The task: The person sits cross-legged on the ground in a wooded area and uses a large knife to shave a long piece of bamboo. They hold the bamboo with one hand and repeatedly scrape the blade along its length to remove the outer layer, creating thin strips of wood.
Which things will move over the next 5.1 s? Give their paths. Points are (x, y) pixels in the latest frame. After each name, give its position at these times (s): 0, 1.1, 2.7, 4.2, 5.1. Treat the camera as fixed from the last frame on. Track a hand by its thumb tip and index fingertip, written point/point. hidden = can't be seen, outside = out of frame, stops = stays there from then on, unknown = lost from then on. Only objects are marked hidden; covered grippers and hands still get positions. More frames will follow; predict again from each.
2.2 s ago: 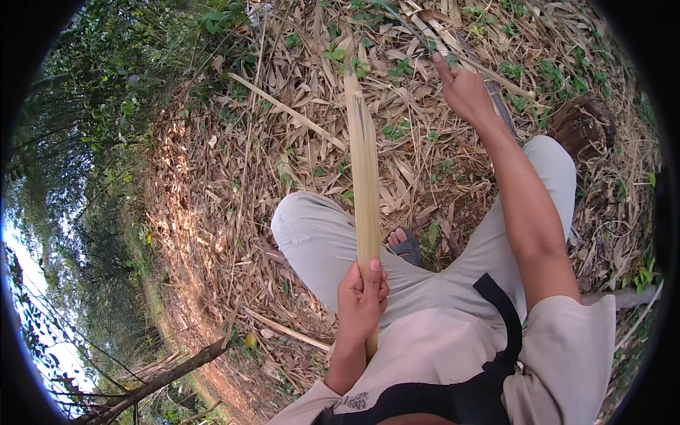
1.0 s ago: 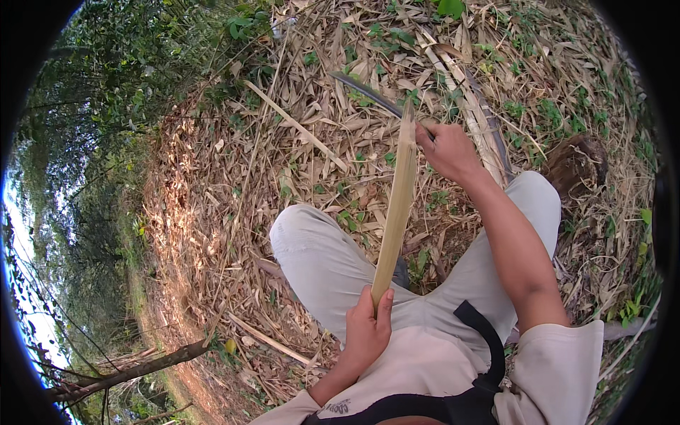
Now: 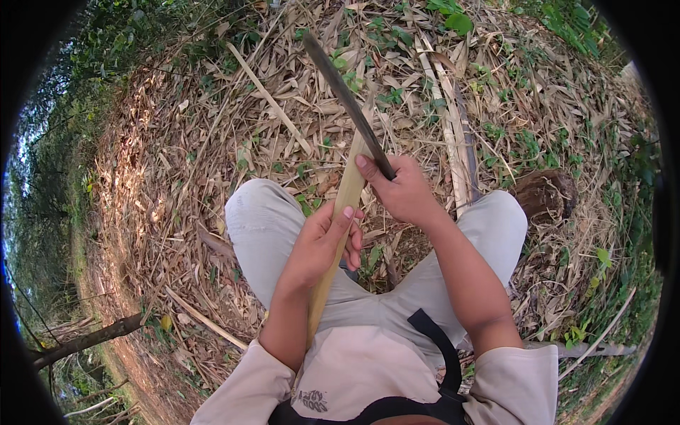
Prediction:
large knife with a reddish-brown handle: (364, 130) (341, 146) (443, 91) (357, 113) (323, 183)
long pointed bamboo strip: (346, 207) (332, 214) (319, 222) (335, 237) (341, 221)
left hand: (349, 209)/(360, 215) (338, 223)/(349, 231) (327, 237)/(338, 242) (337, 245)/(348, 240) (354, 215)/(351, 212)
right hand: (356, 167)/(368, 182) (367, 164)/(399, 165) (441, 105)/(429, 142) (370, 140)/(383, 168) (337, 206)/(376, 191)

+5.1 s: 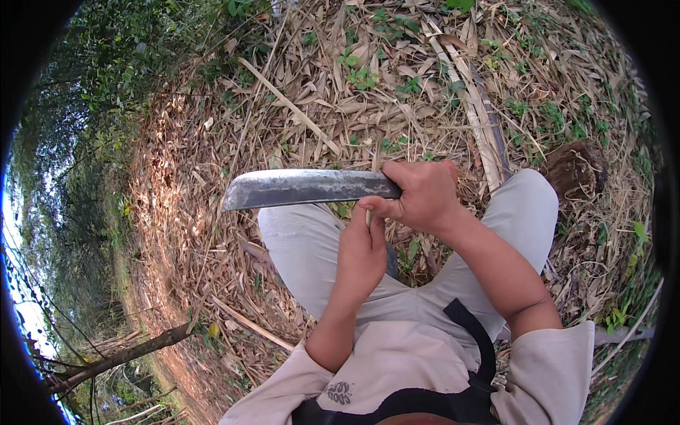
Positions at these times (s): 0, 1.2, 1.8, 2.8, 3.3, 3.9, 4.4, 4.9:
large knife with a reddish-brown handle: (345, 185) (350, 189) (402, 108) (456, 96) (477, 88) (437, 99) (471, 86) (350, 138)
long pointed bamboo strip: (369, 220) (362, 229) (364, 233) (391, 235) (402, 221) (379, 203) (396, 209) (359, 188)
left hand: (380, 212)/(378, 209) (372, 225)/(377, 246) (370, 227)/(375, 255) (357, 245)/(385, 286) (353, 229)/(404, 254) (381, 215)/(383, 236) (369, 247)/(383, 269) (351, 195)/(369, 216)
right hand: (360, 206)/(399, 186) (364, 207)/(401, 182) (396, 122)/(395, 155) (427, 104)/(417, 120) (447, 86)/(457, 106) (413, 109)/(411, 123) (440, 96)/(443, 116) (374, 172)/(391, 116)

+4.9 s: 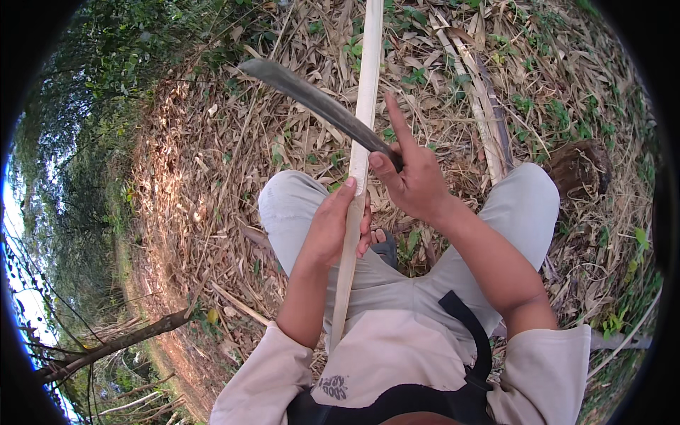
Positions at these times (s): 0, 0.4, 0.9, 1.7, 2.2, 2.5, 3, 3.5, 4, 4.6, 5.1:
large knife with a reddish-brown handle: (348, 124) (325, 203) (350, 129) (339, 191) (344, 177) (374, 142) (425, 148) (422, 100) (388, 233) (443, 112) (457, 99)
long pointed bamboo strip: (358, 175) (352, 175) (359, 188) (352, 174) (363, 195) (404, 147) (433, 183) (415, 192) (417, 202) (425, 200) (429, 205)
left hand: (349, 182)/(367, 204) (344, 187)/(364, 199) (347, 204)/(366, 223) (345, 205)/(360, 227) (357, 186)/(371, 203) (402, 144)/(411, 165) (409, 209)/(419, 236) (390, 229)/(400, 261) (397, 238)/(406, 256) (399, 233)/(405, 261) (402, 241)/(407, 268)
right hand: (372, 158)/(391, 103) (346, 222)/(333, 155) (362, 170)/(362, 112) (361, 192)/(350, 135) (370, 187)/(348, 143) (411, 166)/(380, 133) (452, 177)/(432, 139) (451, 146)/(431, 115) (422, 242)/(391, 217) (465, 151)/(447, 122) (482, 130)/(468, 101)

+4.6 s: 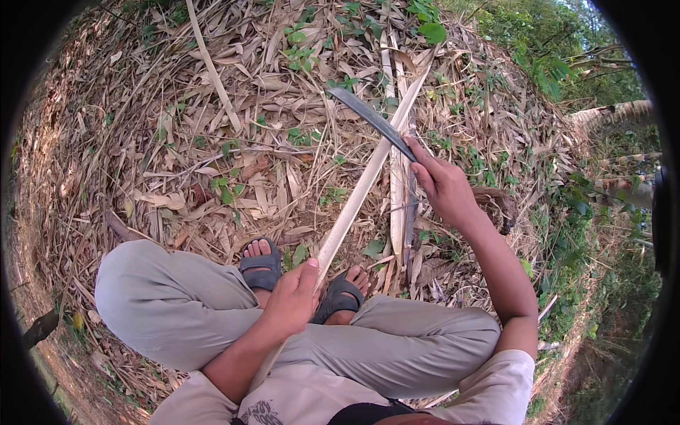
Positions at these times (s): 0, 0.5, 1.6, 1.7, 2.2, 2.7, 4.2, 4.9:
large knife with a reddish-brown handle: (391, 134) (407, 126) (472, 120) (465, 123) (318, 250) (343, 191) (330, 200) (364, 150)
long pointed bamboo strip: (344, 222) (348, 228) (367, 234) (355, 219) (337, 221) (332, 226) (342, 231) (337, 225)
left hand: (310, 256)/(315, 287) (315, 266)/(316, 295) (325, 276)/(326, 303) (319, 264)/(323, 292) (313, 251)/(318, 275) (312, 250)/(320, 274) (314, 261)/(319, 290) (311, 257)/(316, 288)
right hand: (400, 180)/(393, 146) (421, 163)/(418, 132) (472, 141)/(475, 125) (468, 142)/(470, 128) (354, 266)/(336, 231) (372, 225)/(359, 190) (364, 234)/(346, 196) (388, 189)/(379, 155)

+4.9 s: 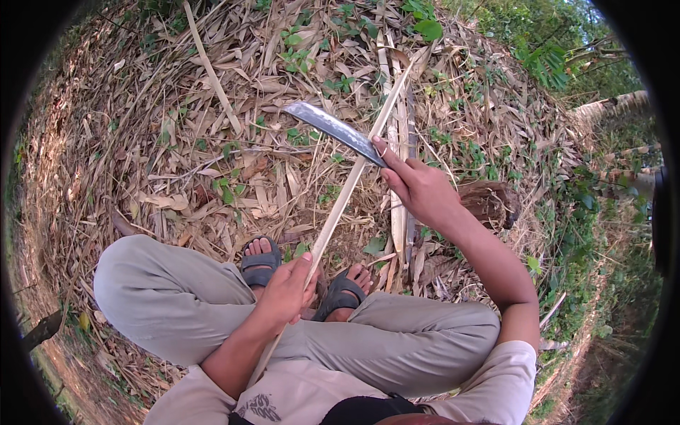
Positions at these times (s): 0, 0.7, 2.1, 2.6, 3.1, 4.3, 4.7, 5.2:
large knife with a reddish-brown handle: (358, 143) (340, 184) (291, 264) (308, 210) (304, 232) (373, 139) (368, 157) (369, 145)
long pointed bamboo strip: (333, 219) (331, 225) (318, 229) (309, 233) (315, 241) (334, 223) (323, 246) (330, 242)
left hand: (307, 251)/(311, 282) (306, 256)/(310, 287) (292, 251)/(304, 279) (291, 247)/(299, 278) (298, 253)/(305, 282) (308, 257)/(311, 287) (313, 252)/(321, 273) (322, 248)/(331, 268)
right hand: (383, 183)/(373, 148) (375, 198)/(359, 165) (332, 278)/(301, 244) (351, 229)/(330, 193) (343, 255)/(320, 216) (394, 168)/(389, 133) (386, 177)/(374, 147) (396, 166)/(385, 141)

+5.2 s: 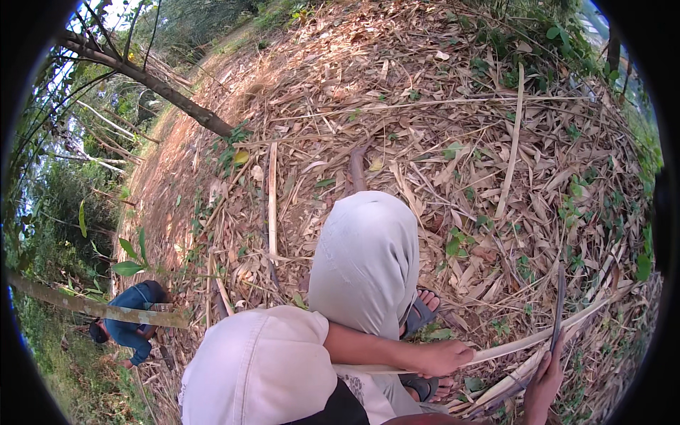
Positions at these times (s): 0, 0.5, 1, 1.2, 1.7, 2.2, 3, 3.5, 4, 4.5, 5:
large knife with a reddish-brown handle: (557, 327) (487, 347) (487, 337) (559, 322) (557, 320) (570, 316) (587, 318) (590, 317) (602, 354) (610, 340) (519, 328)
long pointed bamboo strip: (480, 356) (475, 351) (476, 350) (483, 354) (483, 351) (479, 353) (474, 361) (478, 359) (483, 372) (490, 339) (498, 330)
left hand: (474, 354)/(459, 369) (475, 351)/(465, 360) (475, 350)/(463, 360) (471, 351)/(458, 361) (477, 347)/(462, 360) (473, 349)/(458, 362) (468, 358)/(452, 371) (469, 359)/(454, 371) (479, 369)/(461, 378) (485, 335)/(471, 349) (502, 327)/(502, 338)
right hand: (553, 356)/(565, 334) (491, 372)/(503, 344) (492, 369)/(504, 339) (549, 349)/(560, 326) (553, 348)/(563, 324) (562, 346)/(575, 325) (579, 341)/(590, 323) (581, 347)/(593, 329) (587, 370)/(594, 366) (597, 358)/(583, 363) (516, 361)/(533, 332)

